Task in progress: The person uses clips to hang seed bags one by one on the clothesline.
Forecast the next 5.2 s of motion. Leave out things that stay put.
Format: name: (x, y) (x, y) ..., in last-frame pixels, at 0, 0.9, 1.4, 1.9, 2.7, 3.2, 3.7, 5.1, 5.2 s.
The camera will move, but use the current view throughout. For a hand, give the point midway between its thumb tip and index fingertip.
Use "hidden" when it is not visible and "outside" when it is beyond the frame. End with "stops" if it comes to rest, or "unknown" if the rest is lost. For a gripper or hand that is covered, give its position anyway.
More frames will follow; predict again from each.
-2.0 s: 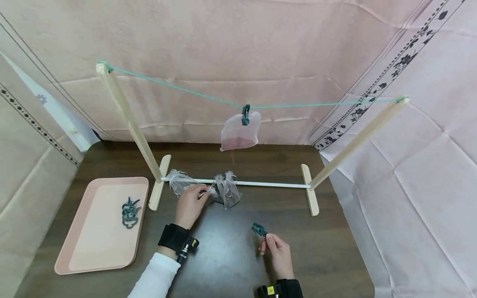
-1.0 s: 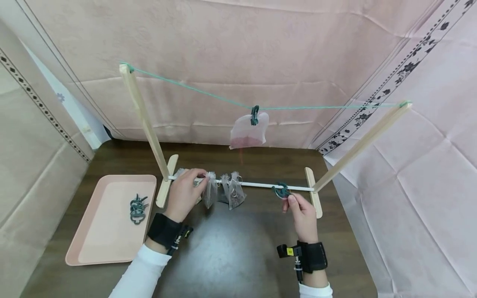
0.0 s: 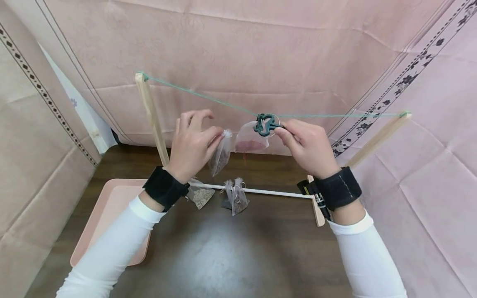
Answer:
mesh bag of brown seeds: (221, 154) (230, 141) (228, 140) (226, 141) (227, 143) (228, 146) stops
dark green clip: (265, 125) (252, 113) (242, 113) (237, 116) (236, 121) (236, 123) stops
left hand: (220, 133) (235, 113) (234, 111) (231, 114) (229, 117) (228, 119) (227, 123) (200, 177) (197, 183)
right hand: (276, 136) (262, 118) (252, 119) (244, 124) (243, 130) (241, 129) (238, 125) (256, 194) (257, 200)

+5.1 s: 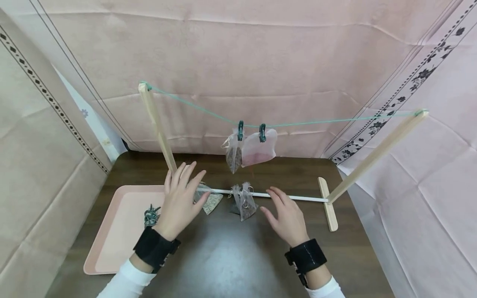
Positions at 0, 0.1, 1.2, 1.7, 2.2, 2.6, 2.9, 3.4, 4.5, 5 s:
dark green clip: (151, 218) (151, 218) (151, 218) (151, 218) (155, 217) (157, 221) (156, 223) (153, 225) (170, 210) (200, 207)
left hand: (205, 183) (203, 189) (181, 214) (156, 210) (155, 215) (154, 221) (153, 224) (153, 226) (171, 209) (200, 208)
right hand: (263, 199) (264, 206) (278, 227) (281, 232) (285, 235) (286, 236) (289, 236) (290, 239) (284, 225) (265, 218)

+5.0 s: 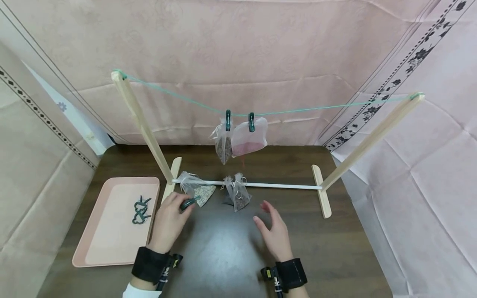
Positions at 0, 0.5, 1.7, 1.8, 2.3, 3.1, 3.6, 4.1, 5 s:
dark green clip: (189, 203) (215, 207) (234, 216) (235, 215) (238, 216) (234, 218) (234, 218) (235, 220) (259, 219)
left hand: (190, 203) (216, 208) (235, 217) (235, 215) (233, 217) (230, 219) (228, 220) (231, 220) (222, 188)
right hand: (258, 210) (240, 208) (240, 221) (241, 220) (246, 220) (242, 222) (240, 223) (242, 225) (263, 228)

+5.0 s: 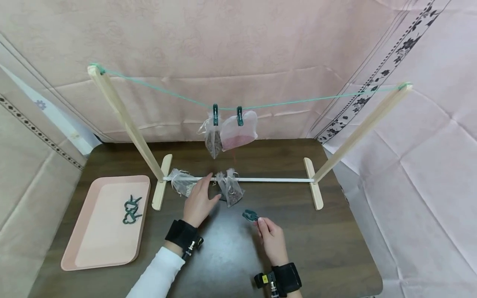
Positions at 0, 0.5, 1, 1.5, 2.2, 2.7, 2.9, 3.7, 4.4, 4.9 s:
dark green clip: (250, 215) (253, 218) (253, 219) (255, 216) (278, 192) (310, 149) (311, 136) (286, 109) (275, 110) (269, 114)
mesh bag of dark seeds: (221, 187) (221, 187) (221, 186) (217, 191) (223, 192) (256, 180) (266, 170) (271, 142) (263, 141) (261, 143)
left hand: (213, 184) (219, 180) (218, 180) (212, 181) (224, 180) (256, 156) (267, 144) (273, 111) (266, 110) (263, 115)
right hand: (255, 223) (258, 225) (258, 226) (260, 223) (282, 198) (319, 159) (323, 149) (300, 119) (287, 119) (279, 124)

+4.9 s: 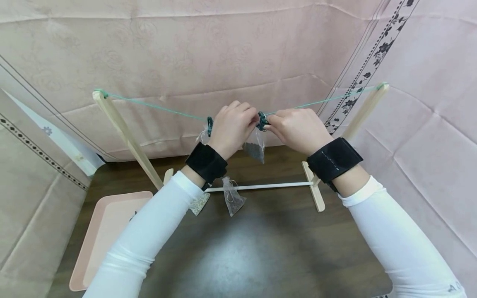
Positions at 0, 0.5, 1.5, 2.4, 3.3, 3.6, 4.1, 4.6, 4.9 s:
dark green clip: (262, 121) (259, 128) (257, 130) stops
left hand: (255, 121) (252, 128) (249, 129) (206, 162) (166, 204) (150, 215) (129, 226) (132, 224) (138, 223)
right hand: (271, 128) (264, 136) (258, 132) (279, 161) (265, 211) (269, 220) (272, 225) stops

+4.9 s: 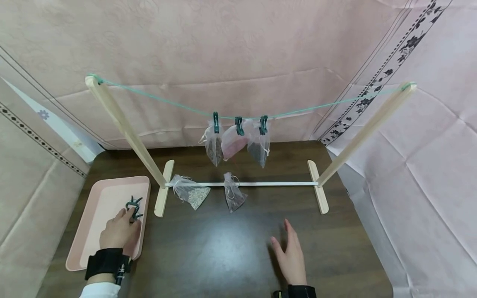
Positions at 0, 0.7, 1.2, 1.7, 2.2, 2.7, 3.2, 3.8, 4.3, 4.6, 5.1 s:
dark green clip: (134, 216) (134, 219) (134, 224) (129, 226) (136, 211) (183, 211) (211, 218) (220, 223) (225, 216) stops
left hand: (134, 215) (135, 221) (130, 222) (126, 226) (141, 208) (187, 207) (214, 210) (221, 213) (221, 215) (222, 217) (219, 220)
right hand: (278, 228) (278, 230) (277, 230) (279, 231) (284, 220) (247, 210) (226, 213) (222, 220) (230, 218) stops

